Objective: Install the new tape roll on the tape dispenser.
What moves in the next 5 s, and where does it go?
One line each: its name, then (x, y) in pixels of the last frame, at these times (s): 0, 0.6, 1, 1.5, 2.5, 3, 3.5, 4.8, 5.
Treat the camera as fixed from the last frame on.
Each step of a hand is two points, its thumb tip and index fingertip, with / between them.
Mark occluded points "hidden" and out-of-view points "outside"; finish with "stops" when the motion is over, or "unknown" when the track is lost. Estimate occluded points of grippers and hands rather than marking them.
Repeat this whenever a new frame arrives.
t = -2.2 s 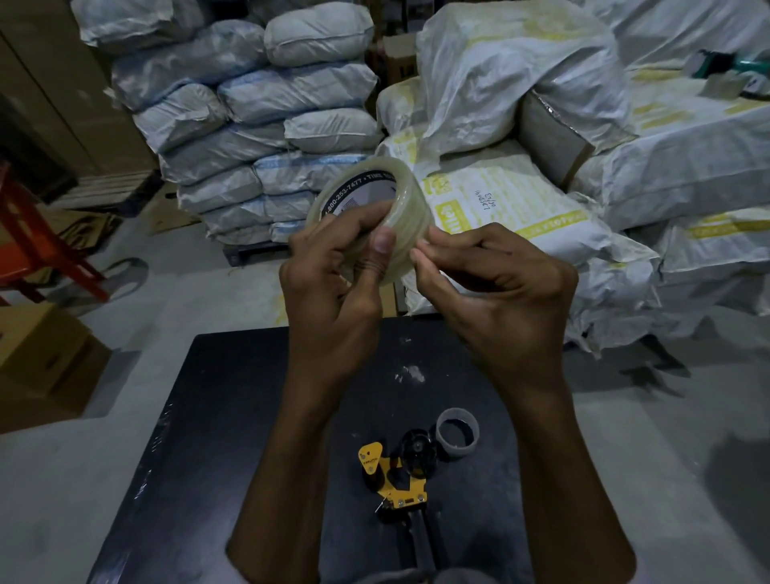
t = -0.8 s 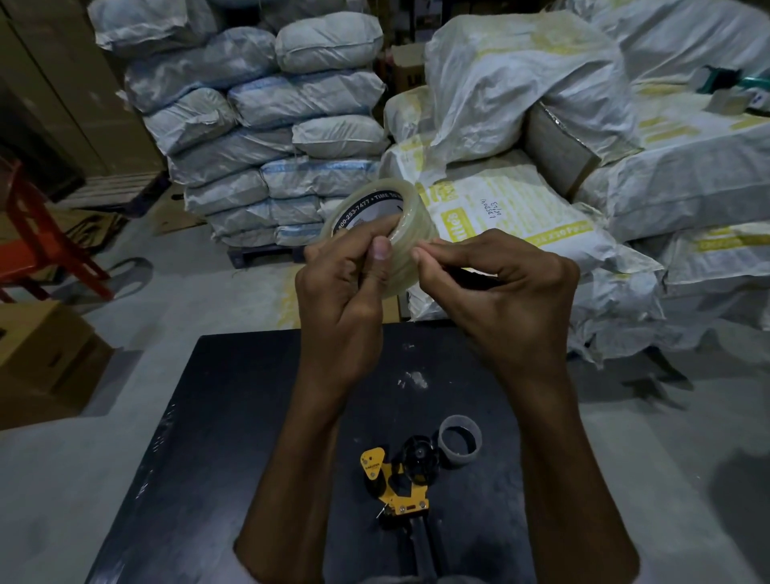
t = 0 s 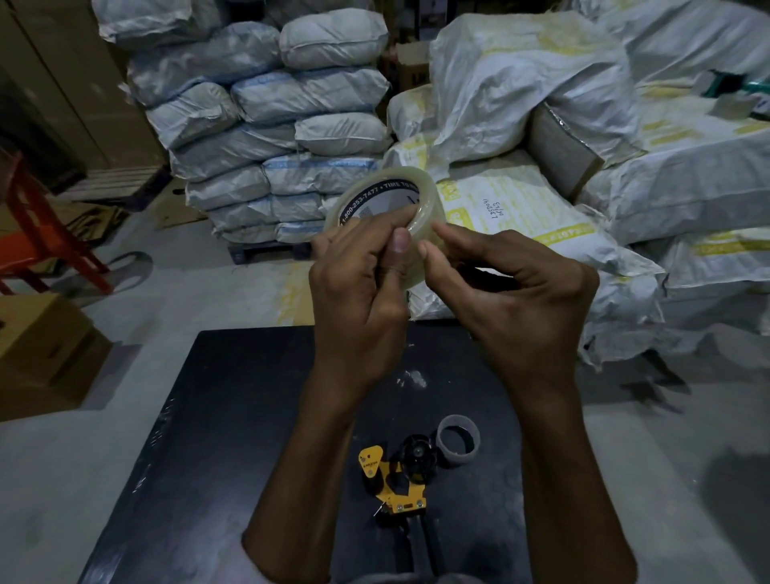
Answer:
clear tape roll: (385, 224) (389, 226) (390, 219) (388, 219) (389, 218) (386, 212) (381, 206) (419, 257) (414, 255)
left hand: (389, 227)/(403, 211) (395, 235)/(410, 217) (401, 236)/(412, 218) (397, 237)/(407, 218) (404, 245)/(411, 222) (400, 244)/(404, 212) (403, 254)/(391, 217) (385, 246)/(392, 218) (394, 246)/(400, 220)
right hand: (440, 236)/(454, 217) (458, 231)/(463, 220) (461, 226)/(459, 232) (458, 231)/(457, 227) (463, 237)/(460, 234) (444, 239)/(460, 207) (449, 233)/(452, 230) (418, 243)/(440, 224) (434, 237)/(438, 230)

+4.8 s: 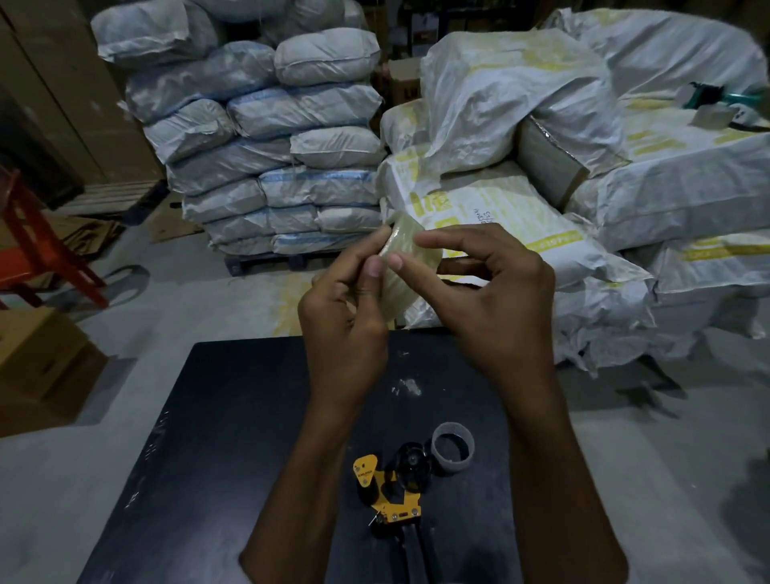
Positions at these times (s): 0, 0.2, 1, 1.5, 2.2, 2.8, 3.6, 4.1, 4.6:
clear tape roll: (403, 265) (398, 264) (375, 232) (381, 234) (399, 230) (382, 229) (365, 226) (382, 254) (381, 331)
left hand: (371, 255)/(377, 228) (379, 255)/(384, 230) (377, 262)/(399, 237) (365, 245)/(356, 256) (357, 213)/(349, 236) (369, 232)/(369, 255) (364, 233)/(370, 263) (336, 232)/(322, 252) (359, 297)/(328, 301)
right hand: (401, 251)/(422, 233) (416, 246)/(420, 239) (412, 248)/(419, 251) (423, 242)/(431, 247) (450, 217)/(439, 229) (411, 237)/(422, 236) (424, 230)/(423, 237) (452, 224)/(448, 231) (440, 302)/(438, 304)

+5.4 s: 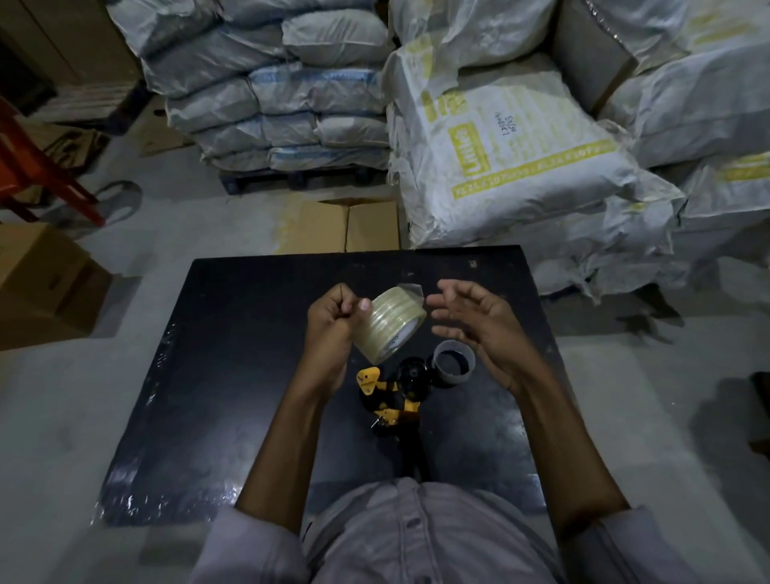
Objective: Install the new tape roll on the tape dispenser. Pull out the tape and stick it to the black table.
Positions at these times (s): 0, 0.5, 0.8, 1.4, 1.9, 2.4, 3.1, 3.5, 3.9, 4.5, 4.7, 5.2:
clear tape roll: (390, 324) (408, 371) (426, 358) (443, 401) (430, 386) (414, 371) (407, 380) (406, 380) (406, 378) (410, 385) (409, 385) (401, 384)
left hand: (370, 300)/(346, 312) (374, 362)/(370, 357) (361, 352)/(360, 339) (396, 393)/(397, 381) (393, 409)/(383, 407) (384, 398)/(381, 396) (376, 407)/(374, 404) (373, 406)/(375, 403) (376, 407)/(374, 405) (384, 419)/(384, 415) (384, 420)/(382, 416) (378, 427)/(374, 421)
right hand: (447, 293)/(439, 282) (421, 367)/(427, 344) (444, 356)/(449, 343) (441, 379)/(450, 365) (420, 359)/(425, 347) (414, 342)/(405, 334) (386, 360)/(387, 355) (386, 354)/(387, 349) (385, 351)/(385, 346) (398, 359)/(394, 351) (392, 360)/(389, 352) (407, 427)/(414, 435)

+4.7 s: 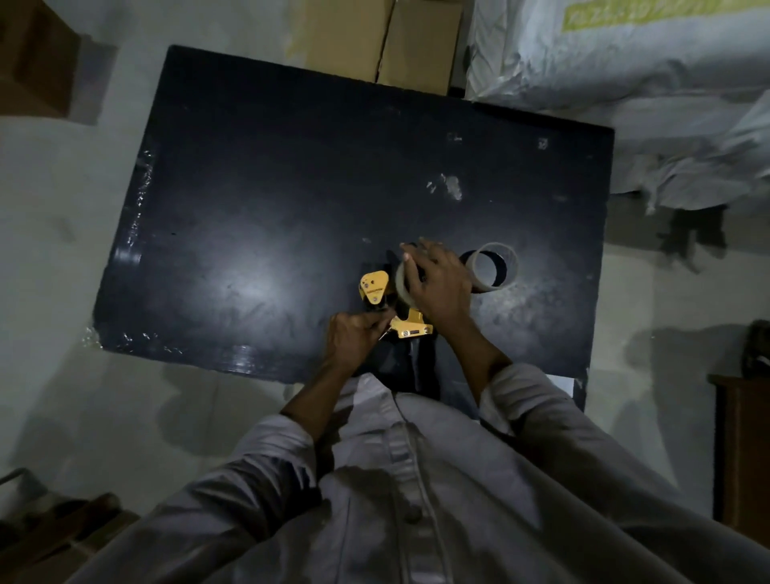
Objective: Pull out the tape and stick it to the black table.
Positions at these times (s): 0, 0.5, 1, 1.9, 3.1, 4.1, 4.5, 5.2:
clear tape roll: (422, 281) (415, 281) (410, 281) (393, 280) (385, 284) (395, 258) (427, 220) (422, 212)
yellow and black tape dispenser: (407, 319) (399, 325) (394, 324) (387, 321) (380, 325) (387, 305) (410, 279) (395, 272)
left hand: (387, 310)/(385, 302) (379, 313)/(376, 305) (351, 337)/(348, 330) (333, 350)/(327, 353) (320, 356)/(306, 350) (333, 284)/(337, 310) (332, 244)/(336, 268) (343, 228)/(325, 245)
right hand: (411, 250)/(409, 238) (411, 326)/(415, 333) (410, 330)/(423, 327) (383, 356)/(416, 305) (392, 337)/(407, 351) (410, 290)/(401, 339) (434, 265)/(414, 322) (428, 262)/(401, 317)

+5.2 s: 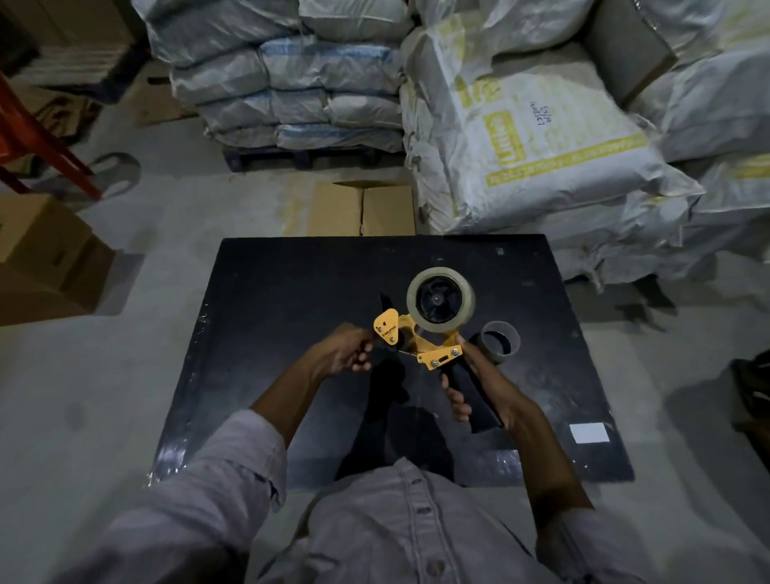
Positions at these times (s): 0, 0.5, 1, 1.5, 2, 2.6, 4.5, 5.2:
clear tape roll: (440, 300) (451, 326) (447, 352) (399, 400) (399, 409) (398, 409) (510, 562) (462, 418)
yellow and black tape dispenser: (432, 347) (434, 372) (432, 402) (409, 429) (406, 434) (408, 438) outside (496, 434)
left hand: (376, 331)/(367, 345) (375, 347)/(362, 351) (362, 318)/(338, 329) (367, 351)/(355, 351) (360, 366)/(368, 354) (358, 390)/(369, 361) (402, 490)/(424, 462) (347, 379)/(351, 372)
right hand: (454, 333)/(445, 384) (456, 363)/(441, 407) (453, 395)/(445, 437) (415, 440)/(423, 475) (420, 451)/(415, 463) (416, 444)/(415, 464) outside (479, 458)/(512, 478)

